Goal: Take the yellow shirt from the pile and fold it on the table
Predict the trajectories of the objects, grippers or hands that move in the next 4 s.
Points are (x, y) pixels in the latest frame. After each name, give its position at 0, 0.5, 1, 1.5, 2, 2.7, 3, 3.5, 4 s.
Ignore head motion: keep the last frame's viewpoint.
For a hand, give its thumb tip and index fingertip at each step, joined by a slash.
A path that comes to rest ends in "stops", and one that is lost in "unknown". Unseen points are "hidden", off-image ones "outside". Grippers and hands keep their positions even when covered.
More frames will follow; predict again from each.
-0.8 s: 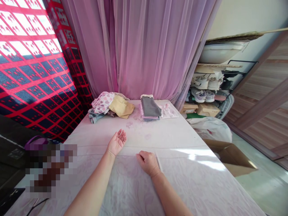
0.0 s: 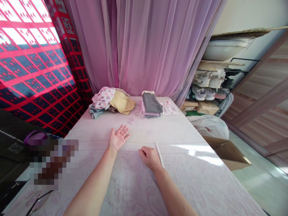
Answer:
yellow shirt: (122, 103) (122, 103) (122, 103) (122, 103) (122, 103) (122, 103) (122, 102) (126, 110) (127, 125)
left hand: (113, 128)/(122, 124) (114, 127)/(122, 124) (117, 121)/(119, 119) (115, 131)/(110, 125) (115, 133)/(112, 127) unknown
right hand: (140, 149)/(142, 157) (141, 149)/(143, 156) (140, 149)/(143, 156) (141, 149)/(144, 157) (144, 135)/(145, 142) (146, 134)/(146, 141) (145, 134)/(145, 141) (145, 135)/(145, 141) (143, 131)/(144, 129)

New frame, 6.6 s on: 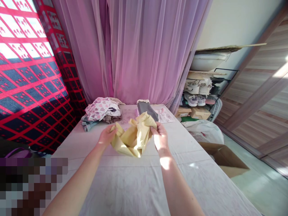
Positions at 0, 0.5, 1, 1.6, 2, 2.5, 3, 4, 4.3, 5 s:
yellow shirt: (134, 137) (124, 145) (124, 146) (128, 147) (130, 149) (131, 145) (130, 145) (126, 163) stops
left hand: (117, 128)/(117, 127) (92, 145)/(91, 139) (103, 147)/(106, 145) (110, 115)/(111, 114) (123, 136)/(120, 139) (125, 130)/(124, 128) (119, 162)/(120, 159) (119, 158)/(118, 160) (120, 155)/(119, 147) (121, 155)/(120, 146)
right hand: (151, 127)/(151, 125) (153, 142)/(152, 140) (153, 150)/(154, 140) (168, 146)/(170, 138) (144, 152)/(139, 151) unknown

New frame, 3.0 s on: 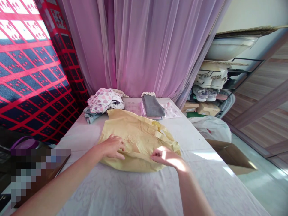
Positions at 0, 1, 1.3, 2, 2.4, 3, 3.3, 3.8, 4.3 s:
yellow shirt: (135, 141) (131, 158) (129, 159) (132, 158) (134, 158) (133, 160) (134, 160) (136, 154) (135, 156)
left hand: (123, 157)/(124, 153) (123, 152)/(122, 154) (124, 149)/(123, 141) (125, 149)/(123, 140) (125, 149)/(123, 140) (124, 149)/(123, 139) (124, 149)/(123, 140) (136, 165)/(137, 153) (112, 157)/(113, 148)
right hand: (153, 159)/(154, 162) (147, 151)/(144, 152) (131, 155)/(130, 144) (145, 145)/(142, 139) (152, 129)/(152, 124) (143, 152)/(143, 141) (155, 149)/(151, 145) (156, 154)/(153, 151) (162, 154)/(160, 150)

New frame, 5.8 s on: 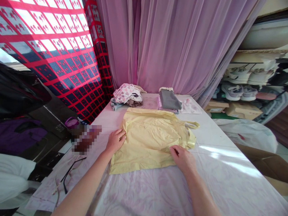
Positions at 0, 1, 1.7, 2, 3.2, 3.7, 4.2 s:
left hand: (124, 135)/(126, 133) (118, 129)/(117, 128) (117, 126)/(115, 126) (116, 125)/(116, 124) (120, 166)/(123, 162) (109, 155)/(113, 156) unknown
right hand: (171, 147)/(171, 151) (185, 146)/(192, 143) (189, 144)/(190, 143) (191, 144)/(192, 139) (158, 153)/(155, 155) (161, 159)/(156, 156) (169, 154)/(169, 158)

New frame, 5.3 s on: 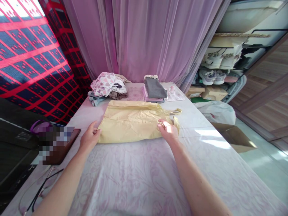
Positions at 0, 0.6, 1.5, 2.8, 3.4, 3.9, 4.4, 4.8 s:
left hand: (100, 129)/(96, 122) (103, 126)/(102, 119) (99, 133)/(98, 130) (118, 139)/(116, 129) (124, 134)/(122, 125) (113, 129)/(107, 122) stops
right hand: (159, 124)/(158, 121) (161, 124)/(161, 121) (140, 141)/(137, 140) (128, 139)/(127, 131) (148, 137)/(148, 128) (149, 136)/(149, 128) (136, 141)/(134, 133) (148, 137)/(147, 129)

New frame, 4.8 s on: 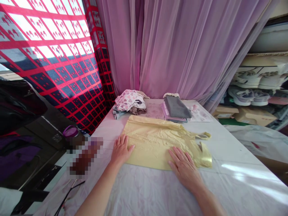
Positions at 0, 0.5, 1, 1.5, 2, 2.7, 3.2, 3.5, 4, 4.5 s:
right hand: (170, 161)/(168, 151) (170, 160)/(168, 151) (171, 160)/(169, 151) (171, 160)/(169, 152) (171, 161)/(169, 152) (172, 160)/(170, 152) (172, 160)/(170, 152) (172, 155)/(168, 151) (142, 129)/(140, 123) (138, 116)/(139, 117)

